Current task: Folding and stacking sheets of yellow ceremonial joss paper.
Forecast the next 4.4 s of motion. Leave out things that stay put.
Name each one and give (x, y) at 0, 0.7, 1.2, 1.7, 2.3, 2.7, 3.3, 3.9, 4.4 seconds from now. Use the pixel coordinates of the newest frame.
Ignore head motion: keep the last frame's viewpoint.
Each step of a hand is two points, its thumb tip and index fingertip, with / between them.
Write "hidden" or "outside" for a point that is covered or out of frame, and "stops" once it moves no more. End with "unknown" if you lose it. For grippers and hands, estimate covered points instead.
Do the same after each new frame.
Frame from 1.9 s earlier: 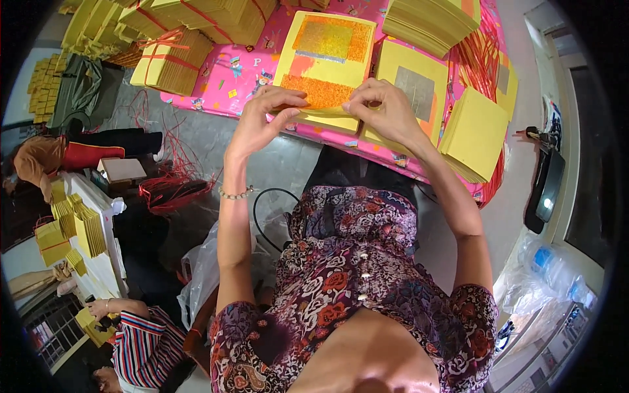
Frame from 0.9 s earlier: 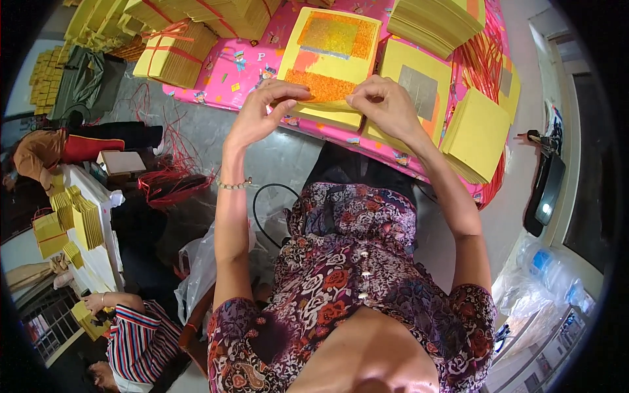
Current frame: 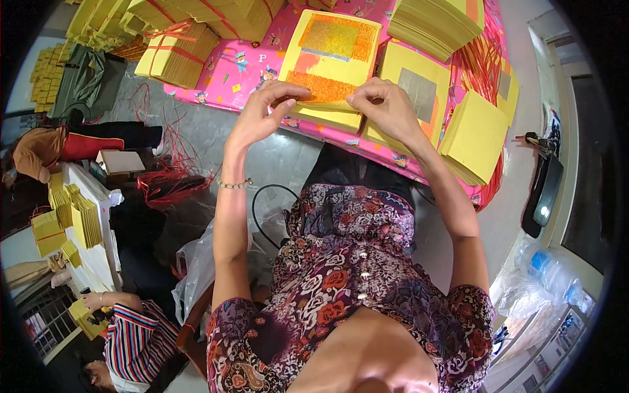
left hand: (295, 104)/(305, 94) (310, 88)/(309, 85) (326, 69)/(327, 69) (339, 76)/(335, 69) (340, 79)/(337, 74) (341, 79)/(341, 74) (343, 79)/(342, 74) stops
right hand: (352, 100)/(356, 102) (379, 69)/(382, 55) (335, 93)/(356, 54) (333, 103)/(355, 59) (333, 109)/(356, 63) (336, 112)/(360, 64) (335, 113)/(362, 65) stops

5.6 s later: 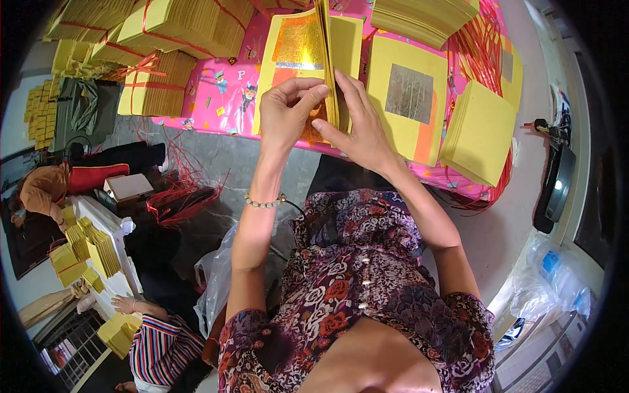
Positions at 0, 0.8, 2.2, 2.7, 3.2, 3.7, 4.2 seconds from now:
batch of yellow joss paper with orange and gold top sheet: (305, 69) (305, 70) (304, 68) (309, 62) (306, 63) (302, 62) (300, 46)
right hand: (317, 125)/(340, 71) (317, 125)/(341, 71) (348, 139)/(347, 109) (323, 132)/(324, 127) (334, 54)/(342, 52) (335, 58)/(340, 49) (354, 61)/(355, 41)

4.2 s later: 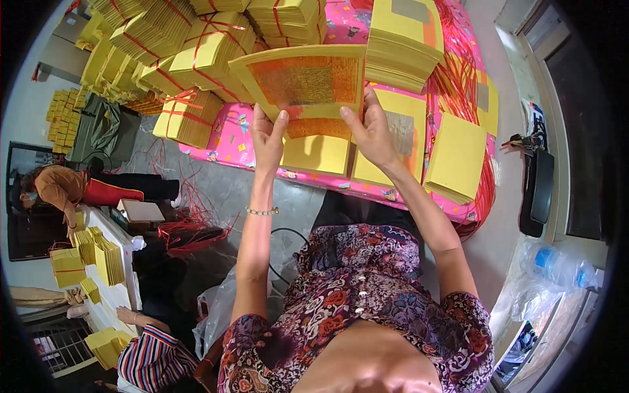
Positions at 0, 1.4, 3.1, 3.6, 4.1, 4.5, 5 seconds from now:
batch of yellow joss paper with orange and gold top sheet: (307, 96) (329, 131) (339, 126) (338, 133) (345, 148) (333, 141) (316, 139)
left hand: (285, 111)/(279, 94) (306, 129)/(310, 116) (328, 128)/(329, 106) (300, 146)/(309, 130) (317, 165)/(333, 147) (304, 149)/(279, 106) (284, 130)/(272, 115)
right hand: (345, 107)/(346, 93) (380, 134)/(378, 104) (369, 147)/(375, 97) (403, 139)/(388, 105) (375, 141)/(363, 125) (367, 135)/(355, 125) (355, 136)/(342, 128)

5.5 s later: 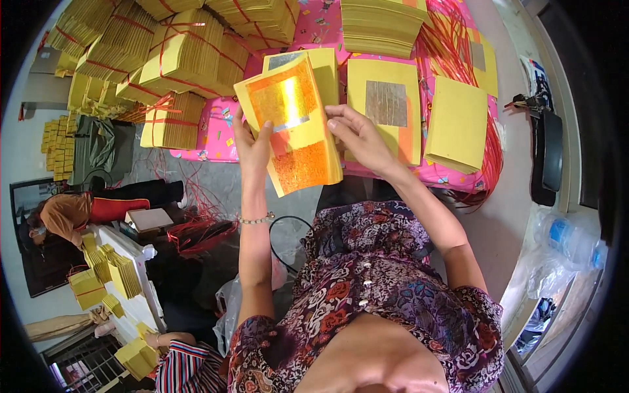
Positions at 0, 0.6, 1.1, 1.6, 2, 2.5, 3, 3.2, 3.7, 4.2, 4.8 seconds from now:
batch of yellow joss paper with orange and gold top sheet: (292, 125) (278, 133) (288, 132) (290, 133) (290, 133) (286, 134) (242, 132) (245, 130) (240, 137) (278, 130) (270, 115)
yellow joss paper sheet with silver foil square: hidden (334, 122) (386, 78) (398, 92) (394, 93) (379, 95) (306, 132) (307, 129) (294, 129) (322, 127) hidden
left hand: (270, 122)/(248, 104) (253, 130)/(245, 112) (258, 121)/(241, 102) (316, 194)/(307, 152) (314, 194)/(305, 153) (244, 154)/(249, 147) (197, 164)/(199, 150) (196, 164)/(200, 155) (204, 162)/(211, 154) (296, 171)/(301, 156) (250, 168)/(253, 142)
right hand: (330, 122)/(321, 114) (334, 118)/(334, 116) (415, 84)/(413, 86) (423, 89)/(416, 91) (422, 89)/(415, 90) (416, 79)/(403, 78) (347, 121)/(340, 124) (339, 122)/(337, 120) (321, 126)/(324, 114) (318, 127)/(320, 117) (337, 100)/(332, 91)

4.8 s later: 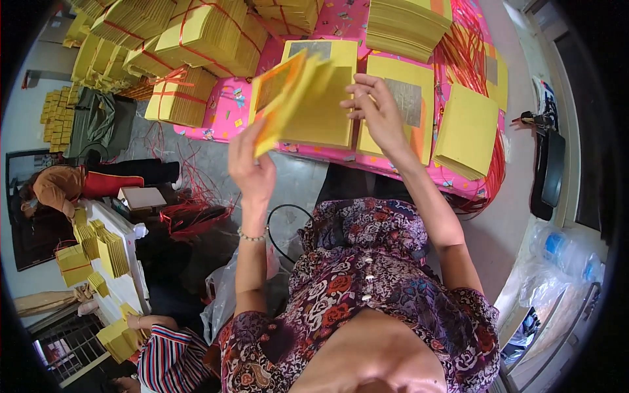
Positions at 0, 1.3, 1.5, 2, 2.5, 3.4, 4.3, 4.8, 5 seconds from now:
batch of yellow joss paper with orange and gold top sheet: (287, 98) (285, 60) (297, 73) (308, 88) (306, 92) (305, 84) (303, 84) (321, 105) (333, 105)
left hand: (260, 150)/(267, 123) (223, 104)/(219, 95) (249, 107)/(243, 96) (273, 106)/(246, 89) (275, 114)/(247, 96) (268, 110)/(242, 98) (265, 109)/(242, 94) (300, 116)/(292, 78) (324, 114)/(318, 79)
right hand: (356, 91)/(351, 82) (361, 64)/(364, 26) (362, 79)/(363, 52) (355, 86)/(359, 60) (356, 87)/(358, 66) (356, 82)/(360, 55) (363, 79)/(361, 57) (350, 84)/(332, 68) (343, 91)/(325, 78)

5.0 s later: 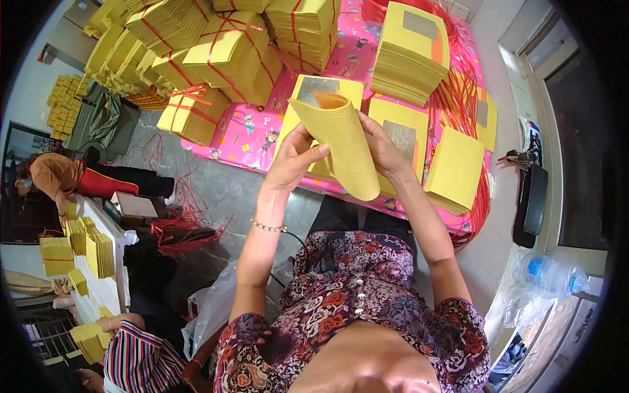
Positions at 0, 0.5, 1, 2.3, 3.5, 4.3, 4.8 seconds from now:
batch of yellow joss paper with orange and gold top sheet: (338, 140) (339, 132) (353, 136) (365, 140) (358, 140) (351, 153) (339, 141)
left hand: (330, 148)/(328, 116) (333, 141)/(327, 114) (334, 125)/(326, 103) (347, 132)/(346, 114) (342, 123)/(342, 112) (335, 135)/(336, 116) (323, 125)/(325, 108)
right hand: (348, 129)/(334, 116) (365, 131)/(358, 110) (364, 141)/(361, 121) (378, 139)/(374, 121) (376, 124)/(366, 122) (380, 116)/(379, 131) (359, 136)/(358, 147)

